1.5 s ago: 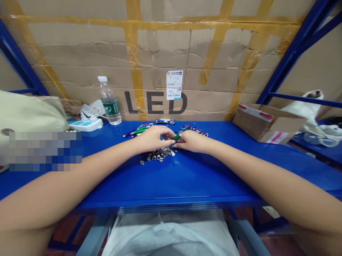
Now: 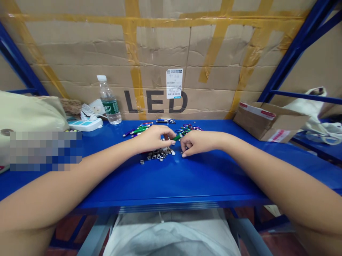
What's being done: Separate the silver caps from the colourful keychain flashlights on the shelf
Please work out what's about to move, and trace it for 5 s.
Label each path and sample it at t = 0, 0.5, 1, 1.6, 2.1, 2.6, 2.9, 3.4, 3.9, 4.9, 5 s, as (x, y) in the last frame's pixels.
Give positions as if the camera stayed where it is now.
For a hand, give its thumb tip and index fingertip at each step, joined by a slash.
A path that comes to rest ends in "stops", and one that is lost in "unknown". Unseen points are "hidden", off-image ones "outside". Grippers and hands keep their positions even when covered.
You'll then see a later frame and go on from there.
right hand: (183, 156)/(186, 154) (177, 141)/(177, 141) (179, 139)/(179, 141) (177, 140)/(178, 140) (177, 139)/(178, 140) (177, 144)/(178, 146) (179, 146)/(178, 147) (182, 147)/(180, 148) (182, 142)/(180, 144) (179, 143)/(178, 144) (179, 143)/(179, 145)

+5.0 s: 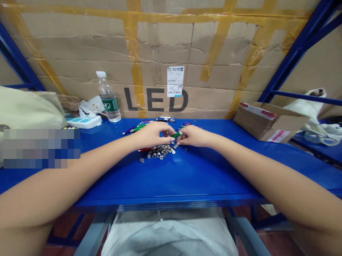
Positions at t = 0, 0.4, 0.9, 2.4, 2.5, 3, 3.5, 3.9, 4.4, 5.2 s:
green keychain flashlight: (176, 135) (176, 135) (176, 135) (174, 135) (173, 135) (169, 134) stops
right hand: (179, 142)/(179, 144) (172, 139)/(173, 142) (173, 139)/(173, 140) (180, 141)/(181, 143) (180, 139)/(181, 143) (180, 140)/(176, 142) (179, 139)/(179, 140) (174, 133)/(173, 131) (173, 134)/(170, 132) (180, 143)/(176, 145)

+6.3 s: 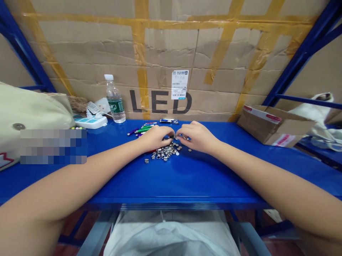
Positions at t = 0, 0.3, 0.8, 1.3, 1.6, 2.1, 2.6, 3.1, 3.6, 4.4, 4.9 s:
right hand: (179, 136)/(177, 137) (179, 137)/(177, 138) (181, 145)/(176, 145) (180, 140)/(178, 140) (178, 137)/(176, 136) (178, 137)/(177, 138) (182, 140)/(179, 140) (177, 145)/(178, 146) (180, 142)/(180, 142) (177, 136)/(175, 135) (183, 136)/(180, 137)

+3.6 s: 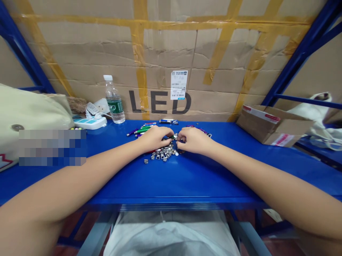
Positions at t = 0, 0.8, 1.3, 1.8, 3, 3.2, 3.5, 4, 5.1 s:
green keychain flashlight: (172, 137) (171, 136) (172, 136) (172, 136) (171, 136) (172, 135) (164, 121) (158, 115) (176, 135)
left hand: (170, 140)/(173, 138) (170, 140)/(172, 138) (170, 140)/(173, 138) (171, 140)/(173, 138) (170, 140)/(173, 138) (170, 139)/(172, 137) (162, 125)/(164, 122) (157, 122)/(158, 119) (175, 138)/(178, 137)
right hand: (179, 142)/(179, 143) (176, 136)/(175, 135) (183, 136)/(180, 137) (182, 135)/(180, 138) (181, 137)/(177, 138) (181, 134)/(178, 134) (166, 139)/(165, 141) (158, 142)/(159, 143) (185, 133)/(183, 136)

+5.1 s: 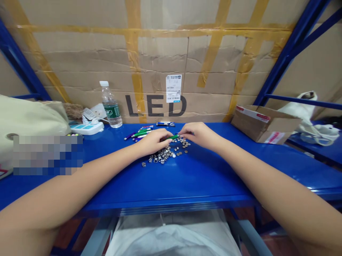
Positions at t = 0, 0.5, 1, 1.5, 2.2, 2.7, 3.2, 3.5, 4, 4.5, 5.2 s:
green keychain flashlight: (173, 137) (175, 135) (174, 134) (176, 131) (174, 134) (167, 132) (168, 131) (168, 133) (174, 132) (172, 122) (171, 125)
small flashlight end cap with keyring: hidden hidden hidden hidden (185, 131) (179, 135) (176, 133) (180, 126) (176, 129) hidden hidden
left hand: (171, 140)/(174, 139) (170, 137)/(172, 135) (173, 137)/(175, 135) (175, 134)/(176, 131) (173, 136)/(174, 134) (174, 133)/(171, 135) (173, 132)/(169, 139) (171, 134)/(168, 138) (172, 130)/(172, 138) (171, 124)/(170, 124) (155, 136)/(152, 135)
right hand: (182, 135)/(180, 138) (177, 136)/(180, 139) (177, 134)/(183, 137) (178, 123)/(185, 133) (187, 133)/(187, 134) (179, 136)/(180, 136) (176, 138)/(178, 136) (180, 129)/(182, 130) (178, 132)/(179, 130) (192, 124)/(191, 118) (185, 137)/(184, 138)

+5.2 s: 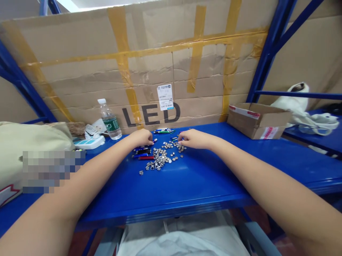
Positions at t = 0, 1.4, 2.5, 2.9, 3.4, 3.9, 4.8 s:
purple keychain flashlight: (153, 140) (156, 143) (162, 140) (163, 142) (163, 142) (160, 141) (163, 146)
small silver cap: hidden (171, 145) (166, 140) (167, 142) (167, 143) hidden hidden
left hand: (152, 143)/(150, 143) (162, 146)/(160, 135) (163, 143)/(169, 139) (165, 145)/(166, 140) (164, 144)/(166, 140) (161, 144)/(164, 139) (160, 147)/(168, 145)
right hand: (180, 142)/(179, 143) (172, 147)/(172, 146) (166, 143)/(167, 140) (165, 143)/(166, 140) (166, 143)/(166, 139) (168, 146)/(165, 144) (178, 160)/(176, 160)

